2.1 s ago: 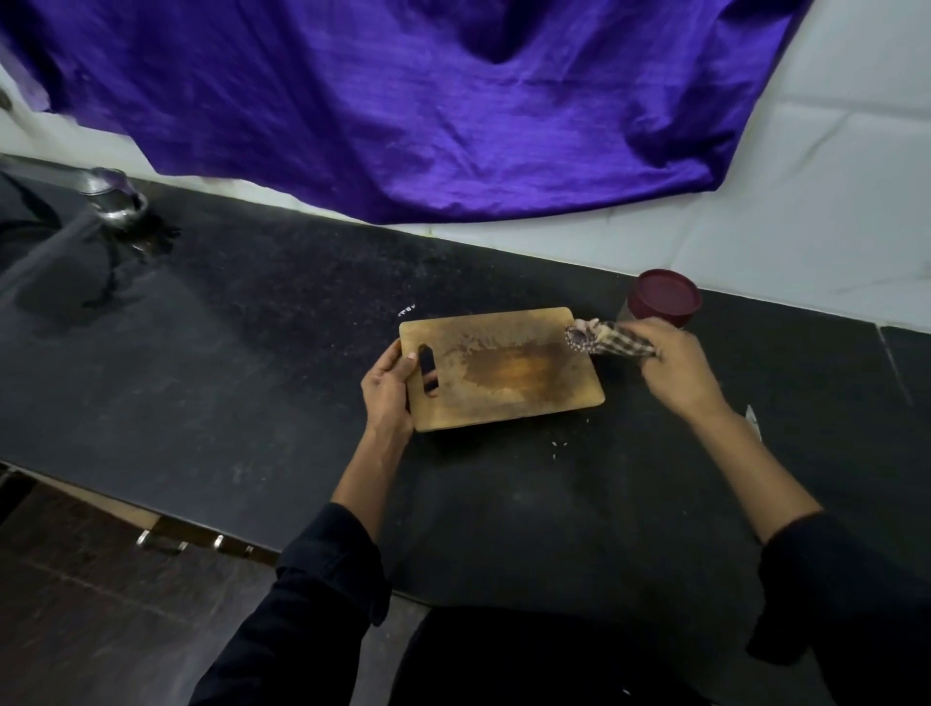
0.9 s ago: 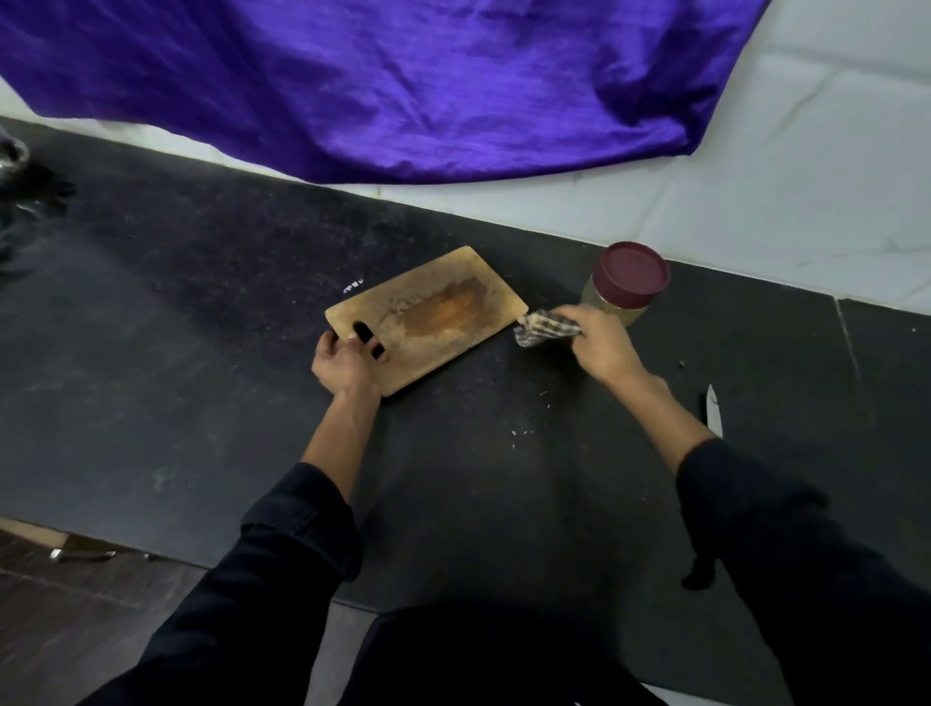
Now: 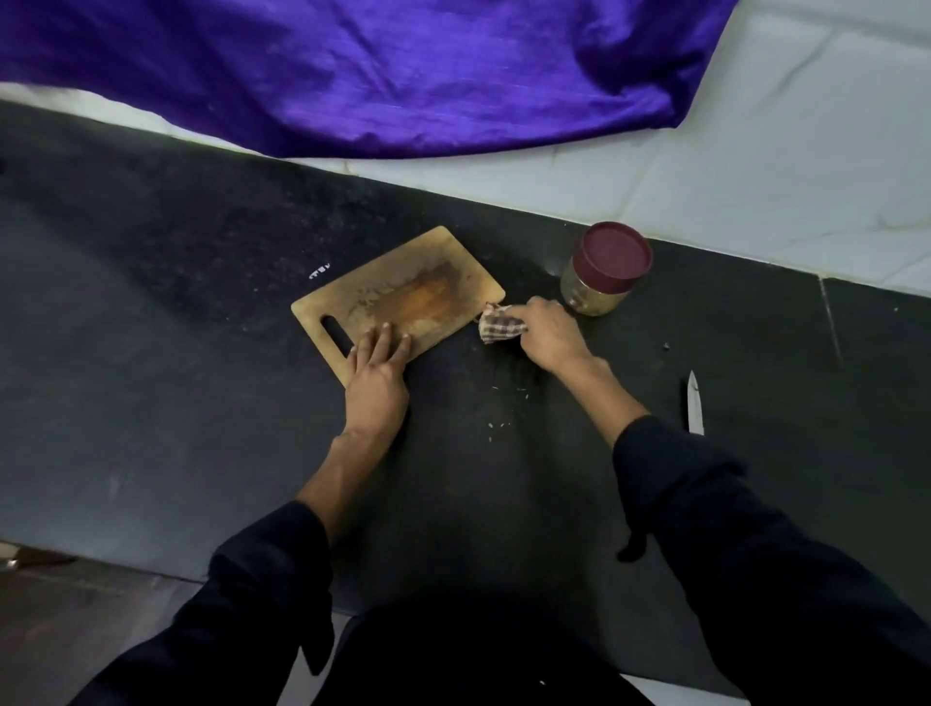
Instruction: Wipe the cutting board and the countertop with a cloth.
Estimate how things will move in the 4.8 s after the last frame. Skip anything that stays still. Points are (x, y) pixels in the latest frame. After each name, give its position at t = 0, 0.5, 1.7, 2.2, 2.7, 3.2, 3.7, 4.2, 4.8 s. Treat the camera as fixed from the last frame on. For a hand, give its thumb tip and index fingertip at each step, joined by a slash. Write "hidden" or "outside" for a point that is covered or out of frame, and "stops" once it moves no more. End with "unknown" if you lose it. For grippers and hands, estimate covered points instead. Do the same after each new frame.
checkered cloth: (503, 323) (457, 392) (530, 327) (526, 418) (536, 468) (540, 453) (605, 347) (593, 478) (599, 573)
left hand: (386, 369)/(401, 331) (367, 409)/(391, 371) (422, 436)/(434, 412) (425, 432)/(437, 403) (404, 437)/(423, 393) (458, 440)/(484, 396) (488, 455)/(518, 412) (488, 450)/(519, 407) (522, 504)/(564, 465)
right hand: (531, 332)/(495, 316) (505, 379)/(457, 371) (575, 333)/(542, 319) (566, 405)/(523, 393) (567, 454)/(532, 461) (586, 450)/(541, 445) (633, 364)/(606, 349) (641, 483)/(603, 464) (641, 576)/(595, 562)

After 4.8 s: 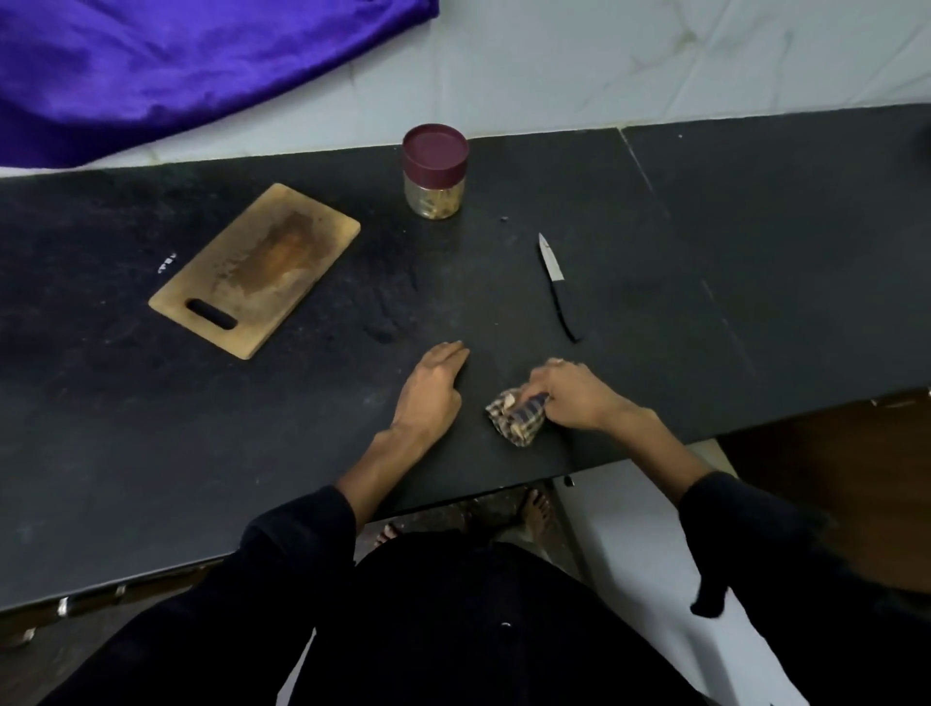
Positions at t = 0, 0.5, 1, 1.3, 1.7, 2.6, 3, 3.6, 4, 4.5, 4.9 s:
checkered cloth: (519, 413) (561, 410) (487, 379) (532, 470) (433, 359) (568, 444) (559, 349) (594, 217) (555, 173) (565, 190) (571, 187)
left hand: (437, 384)/(462, 341) (449, 387)/(479, 345) (419, 401)/(434, 343) (423, 404)/(442, 349) (357, 419)/(367, 365) (423, 412)/(443, 363) (456, 366)/(475, 318) (513, 266)/(513, 218) (510, 229)/(506, 185) (518, 232)/(519, 196) (471, 278)/(467, 246)
right hand: (550, 399)/(515, 408) (602, 388)/(569, 387) (513, 398)/(489, 389) (574, 448)/(546, 474) (441, 363)/(439, 367) (585, 421)/(564, 438) (587, 347)/(569, 347) (605, 193)/(593, 190) (568, 156)/(558, 157) (595, 184)/(597, 175) (504, 247)/(504, 212)

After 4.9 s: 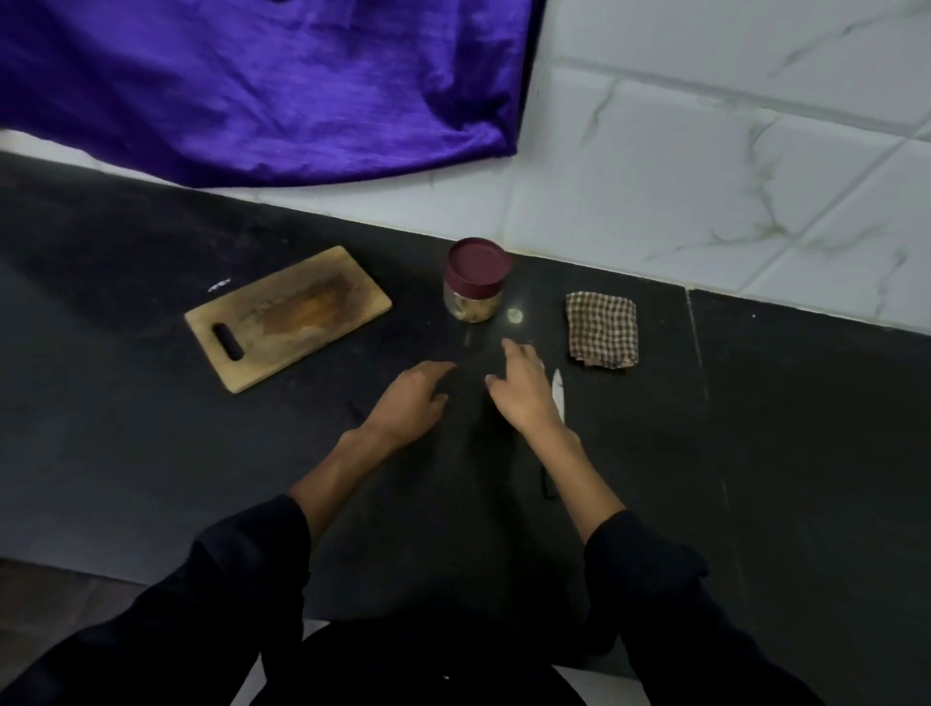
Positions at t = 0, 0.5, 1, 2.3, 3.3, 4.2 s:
wooden cutting board: (288, 317) (281, 316) (287, 321) (418, 384) (426, 400) (418, 402)
left hand: (444, 395)/(455, 362) (268, 364)/(259, 358) (223, 355)/(193, 356) (334, 379)/(328, 363) (346, 395)/(341, 377) (411, 416)/(416, 365)
right hand: (489, 375)/(506, 339) (346, 350)/(359, 318) (365, 299)/(371, 285) (483, 409)/(488, 418) (496, 428)/(512, 429) (537, 452)/(565, 439)

